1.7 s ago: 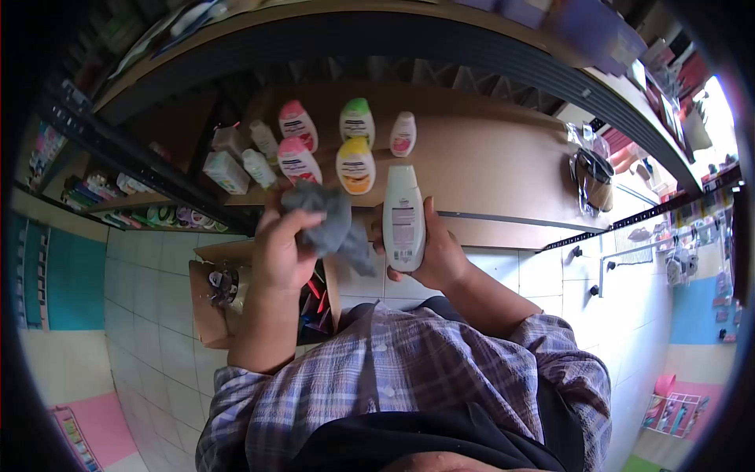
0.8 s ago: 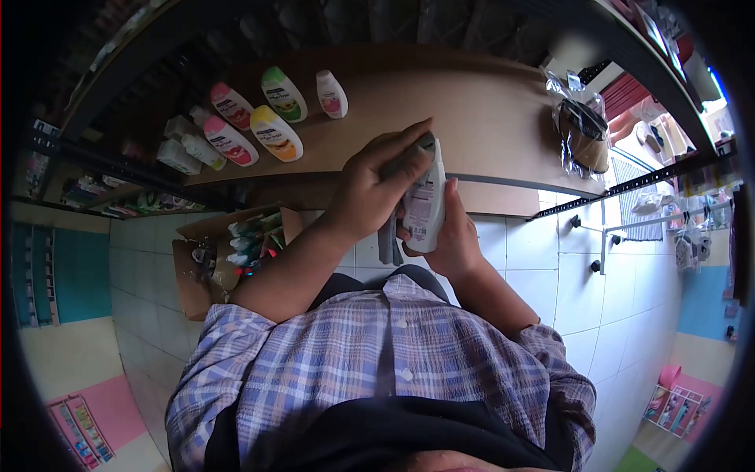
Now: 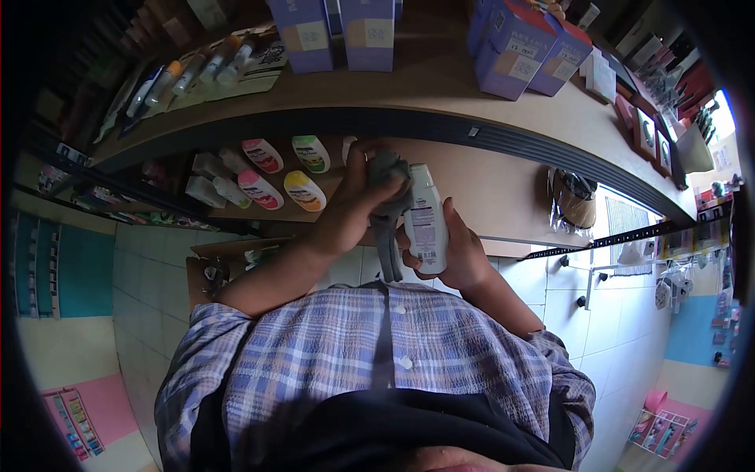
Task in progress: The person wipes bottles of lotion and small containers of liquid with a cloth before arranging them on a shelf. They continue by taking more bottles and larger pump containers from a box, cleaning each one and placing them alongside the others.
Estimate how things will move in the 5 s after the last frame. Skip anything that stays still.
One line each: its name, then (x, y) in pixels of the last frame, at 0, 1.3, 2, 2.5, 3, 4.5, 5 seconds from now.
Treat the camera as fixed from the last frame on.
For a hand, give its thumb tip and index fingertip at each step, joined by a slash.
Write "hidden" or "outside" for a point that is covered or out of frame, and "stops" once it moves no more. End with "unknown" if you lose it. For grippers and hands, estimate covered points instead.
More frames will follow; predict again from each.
grey cloth: (388, 201) (367, 226) (354, 247) (347, 236) (353, 241) (333, 211) (365, 220)
white Lovely lotion bottle with pink label: (425, 221) (393, 204) (381, 224) (384, 221) hidden (382, 211) (397, 204)
left hand: (392, 180)/(387, 149) (356, 181)/(357, 155) (343, 211)/(355, 193) (331, 198)/(342, 180) (350, 206)/(354, 179) (288, 165)/(297, 156) (359, 235)/(361, 210)
right hand: (456, 196)/(406, 220) (407, 198)/(366, 204) (394, 220)/(369, 208) (414, 205)/(361, 215) (399, 212)/(373, 215) (410, 191)/(360, 198) (411, 194)/(383, 191)

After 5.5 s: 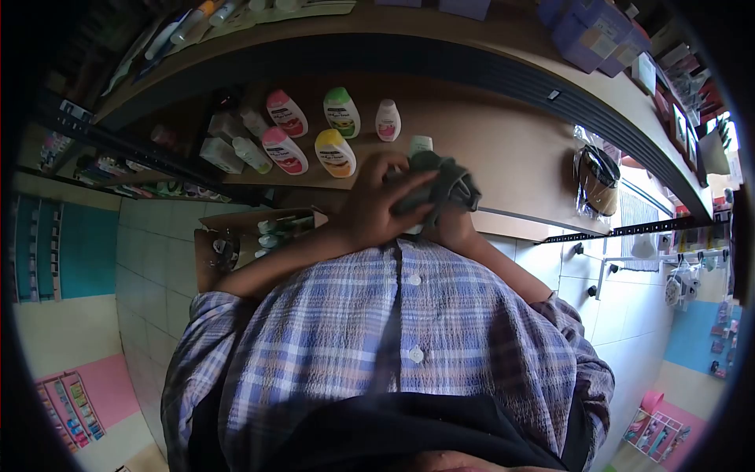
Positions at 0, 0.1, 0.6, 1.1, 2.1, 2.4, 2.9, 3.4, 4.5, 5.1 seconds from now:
grey cloth: (442, 186) (452, 188) (441, 199) (443, 169) (425, 195) (434, 183) (437, 210) (408, 145) (428, 175) (459, 197)
white Lovely lotion bottle with pink label: (421, 177) (429, 174) (430, 170) (431, 173) (435, 180) (436, 187) (431, 185) (428, 189) (438, 177) (447, 177)
left hand: (420, 204)/(428, 167) (420, 211)/(433, 181) (411, 215)/(436, 195) (417, 209)/(403, 156) (431, 227)/(432, 195) (434, 210)/(432, 182) (429, 227)/(426, 219) (408, 169)/(403, 160) (432, 209)/(450, 190) (459, 230)/(474, 223)
right hand: (428, 190)/(411, 174) (415, 201)/(419, 173) (432, 194)/(418, 179) (476, 162)/(439, 147) (453, 166)/(413, 166) (458, 171)/(419, 171) (465, 167)/(424, 161) (462, 166)/(413, 165) (474, 157)/(426, 151) (489, 165)/(433, 164)

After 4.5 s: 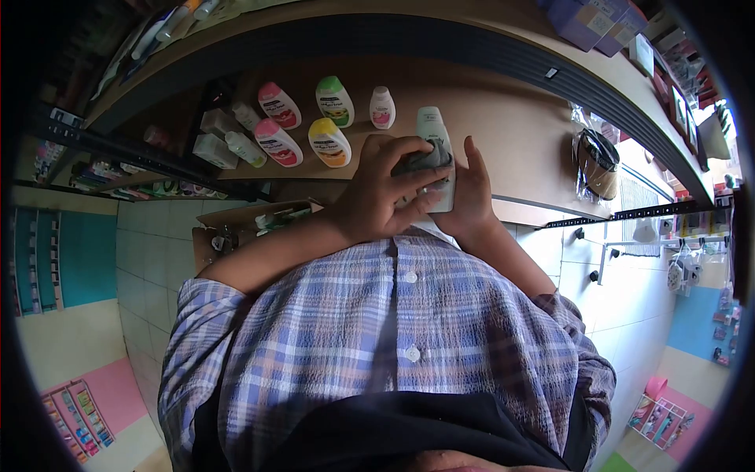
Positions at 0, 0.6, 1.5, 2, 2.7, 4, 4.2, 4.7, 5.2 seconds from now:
grey cloth: (425, 159) (458, 181) (461, 137) (414, 143) (388, 167) (418, 199) (409, 213) (376, 209) (383, 192)
white Lovely lotion bottle with pink label: (435, 162) (447, 161) (465, 183) (439, 177) (421, 184) (444, 171) (442, 160) (381, 139) (379, 147)
left hand: (430, 195)/(447, 174) (458, 215)/(474, 208) (457, 171)/(472, 156) (421, 158)/(422, 147) (398, 131)/(408, 134) (420, 165)/(422, 167) (416, 181)/(413, 183) (380, 185)/(361, 155) (380, 168)/(366, 147)
right hand: (472, 140)/(422, 136) (487, 149)/(430, 149) (508, 157)/(451, 149) (473, 148)/(419, 157) (436, 164)/(418, 178) (462, 156)/(441, 164) (463, 144)/(440, 147) (391, 138)/(384, 131) (389, 159)/(384, 144)

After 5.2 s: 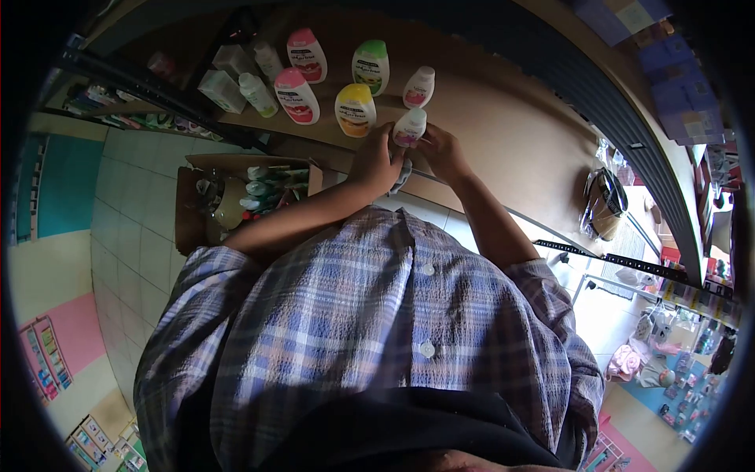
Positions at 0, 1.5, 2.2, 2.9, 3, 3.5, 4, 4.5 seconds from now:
grey cloth: (401, 177) (372, 192) (271, 260) (254, 263) (253, 263) (249, 266) (244, 268) (239, 271)
white Lovely lotion bottle with pink label: hidden (233, 242) (233, 242) (233, 242) (233, 242) (229, 241) (236, 242) (244, 262)
left hand: (403, 151)/(395, 126) (378, 180)/(373, 162) (259, 255)/(260, 257) (243, 242)/(236, 239) (244, 241)/(236, 238) (232, 236)/(223, 244) (238, 232)/(241, 243) (225, 266)/(236, 267)
right hand: (414, 144)/(412, 126) (407, 154)/(416, 139) (262, 212)/(267, 207) (239, 236)/(238, 235) (240, 233)/(238, 232) (244, 227)/(239, 228) (248, 229)/(248, 228) (239, 261)/(226, 264)

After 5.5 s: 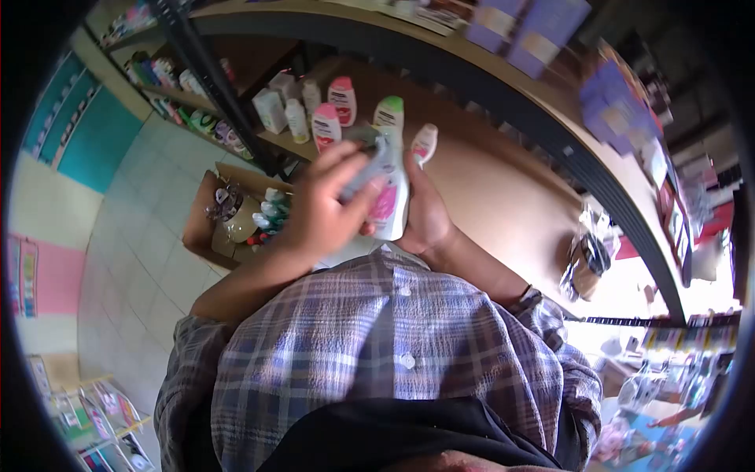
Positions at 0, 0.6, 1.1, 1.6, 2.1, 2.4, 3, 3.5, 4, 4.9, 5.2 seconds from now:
grey cloth: (368, 163) (501, 197) (516, 212) (498, 245) (517, 217) (517, 255) (494, 217) (492, 217) (490, 230) (487, 228) (484, 243)
white Lovely lotion bottle with pink label: (389, 189) (482, 237) (480, 237) (481, 208) (483, 243) (494, 207) (498, 210) (498, 211) (519, 209) (495, 224) (494, 229)
left hand: (378, 181)/(375, 169) (472, 238)/(482, 230) (477, 244)/(508, 229) (472, 259)/(492, 251) (495, 230)/(518, 214) (498, 265)/(517, 258) (504, 223)/(495, 208) (508, 214)/(495, 208) (506, 235)/(500, 231) (499, 227)/(498, 209) (498, 244)/(497, 237)
right hand: (405, 154)/(362, 165) (519, 204)/(489, 193) (518, 205)/(489, 188) (514, 199)/(484, 189) (523, 213)/(492, 199) (528, 195)/(493, 187) (527, 210)/(504, 204) (524, 207)/(506, 185) (560, 203)/(537, 175) (527, 201)/(506, 188) (527, 206)/(510, 190)

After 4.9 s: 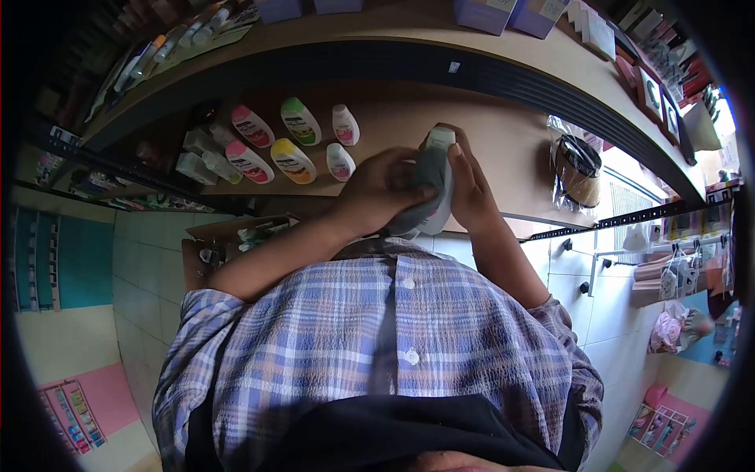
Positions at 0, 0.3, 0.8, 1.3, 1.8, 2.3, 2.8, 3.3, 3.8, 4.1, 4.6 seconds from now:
grey cloth: (421, 195) (423, 214) (423, 225) (423, 210) (404, 213) (400, 203) (415, 183) (416, 186) (412, 197) (415, 187) (415, 203)
white Lovely lotion bottle with pink label: (439, 181) (439, 188) (439, 179) (449, 165) (433, 169) (440, 168) (433, 208) (431, 215) stops
left hand: (432, 190)/(429, 167) (437, 210)/(439, 198) (439, 230)/(439, 216) (440, 199)/(446, 203) (406, 189)/(421, 196) (397, 177)/(406, 184) (428, 182)/(428, 170) (428, 180)/(425, 169) (421, 189)/(422, 177) (417, 189)/(425, 181) (421, 203)/(424, 186)
right hand: (454, 145)/(427, 139) (457, 150)/(432, 139) (463, 143)/(439, 134) (482, 137)/(453, 122) (452, 173)/(435, 143) (452, 167)/(437, 142) (447, 184)/(424, 190) (437, 184)/(415, 191) (433, 194)/(417, 198) (444, 192)/(421, 195) (438, 206)/(424, 191)

